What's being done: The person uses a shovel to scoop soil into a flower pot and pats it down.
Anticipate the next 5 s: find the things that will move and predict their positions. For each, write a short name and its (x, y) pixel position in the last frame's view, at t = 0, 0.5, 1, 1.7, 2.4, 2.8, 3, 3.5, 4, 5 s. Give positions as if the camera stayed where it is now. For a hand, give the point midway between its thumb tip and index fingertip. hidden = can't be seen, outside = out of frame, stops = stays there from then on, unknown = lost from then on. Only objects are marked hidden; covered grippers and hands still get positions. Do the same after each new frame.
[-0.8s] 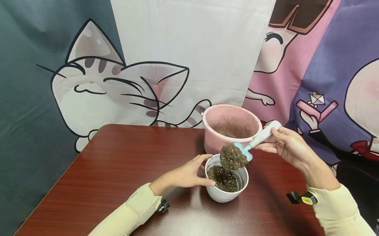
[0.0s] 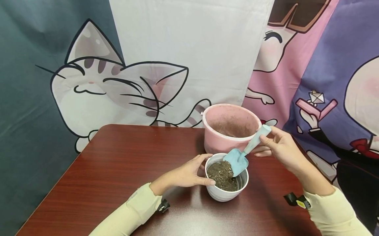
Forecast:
small light blue shovel: (245, 153) (242, 151) (236, 157) (243, 149) (252, 124) (247, 112) (238, 117) (233, 120) (232, 123) (223, 125)
left hand: (214, 169) (214, 169) (214, 169) (209, 156) (208, 129) (208, 122) stops
right hand: (258, 136) (253, 134) (245, 140) (256, 129) (268, 100) (260, 94) (246, 101) (234, 111) (235, 113) (225, 113)

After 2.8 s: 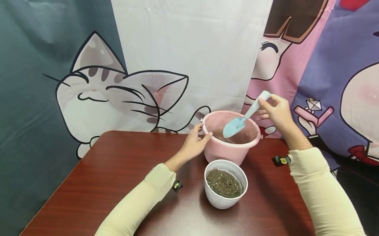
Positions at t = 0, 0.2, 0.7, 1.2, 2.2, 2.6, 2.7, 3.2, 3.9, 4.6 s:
small light blue shovel: (245, 118) (237, 123) (232, 126) (231, 129) (222, 130) (221, 130) (222, 130) (223, 131) (226, 131) (228, 129)
right hand: (257, 100) (244, 107) (233, 117) (234, 119) (224, 119) (222, 122) (222, 122) (226, 122) (233, 120) (238, 116)

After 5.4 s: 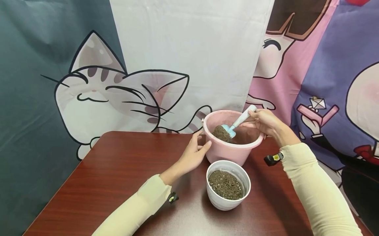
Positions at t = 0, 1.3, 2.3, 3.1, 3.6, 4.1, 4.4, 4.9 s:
small light blue shovel: (233, 127) (252, 145) (249, 161) (238, 164) (242, 156) (247, 135) (248, 119) (234, 118)
left hand: (207, 136) (214, 178) (215, 178) (215, 178) (213, 170) (209, 144) (209, 136) (210, 127)
right hand: (247, 112) (270, 129) (256, 142) (242, 146) (250, 132) (259, 109) (263, 95) (242, 102)

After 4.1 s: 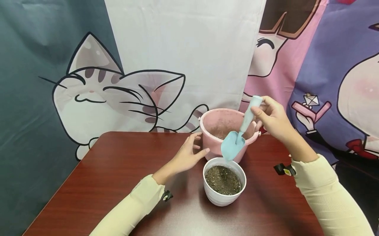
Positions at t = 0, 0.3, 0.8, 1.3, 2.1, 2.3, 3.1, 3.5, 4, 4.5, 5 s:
small light blue shovel: (241, 132) (242, 116) (229, 116) (227, 124) (228, 127) (228, 127) (228, 129) stops
left hand: (205, 141) (205, 134) (206, 125) stops
right hand: (252, 106) (256, 92) (237, 100) (226, 113) (229, 118) (228, 118) (225, 118) (225, 119) (226, 118) (230, 117) (234, 112)

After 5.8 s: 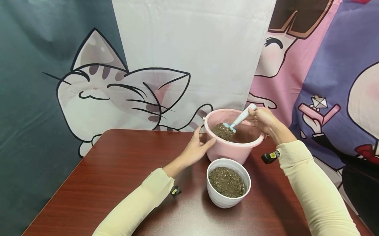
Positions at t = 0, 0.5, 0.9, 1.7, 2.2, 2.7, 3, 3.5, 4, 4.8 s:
small light blue shovel: (233, 125) (242, 120) (248, 119) (252, 136) (250, 149) (250, 153) (250, 153) (247, 154) (246, 150) (240, 114)
left hand: (207, 132) (214, 165) (216, 177) (216, 177) (216, 176) (216, 177) (216, 177) (216, 176) (212, 166) (208, 124)
right hand: (247, 110) (258, 107) (265, 106) (270, 119) (267, 130) (264, 134) (262, 134) (257, 136) (259, 127) (251, 102)

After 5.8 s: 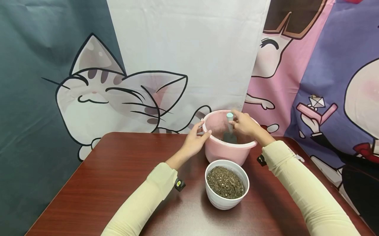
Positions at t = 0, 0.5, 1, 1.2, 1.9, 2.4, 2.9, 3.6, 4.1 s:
small light blue shovel: (230, 128) (228, 131) (226, 131) (227, 131) (226, 131) (228, 131) (229, 127) (237, 122) (248, 126)
left hand: (207, 126) (207, 125) (208, 125) (208, 125) (208, 126) (207, 125) (207, 125) (204, 139) (207, 163)
right hand: (229, 119) (227, 118) (226, 120) (227, 122) (228, 119) (236, 116) (240, 112) (253, 106) (267, 109)

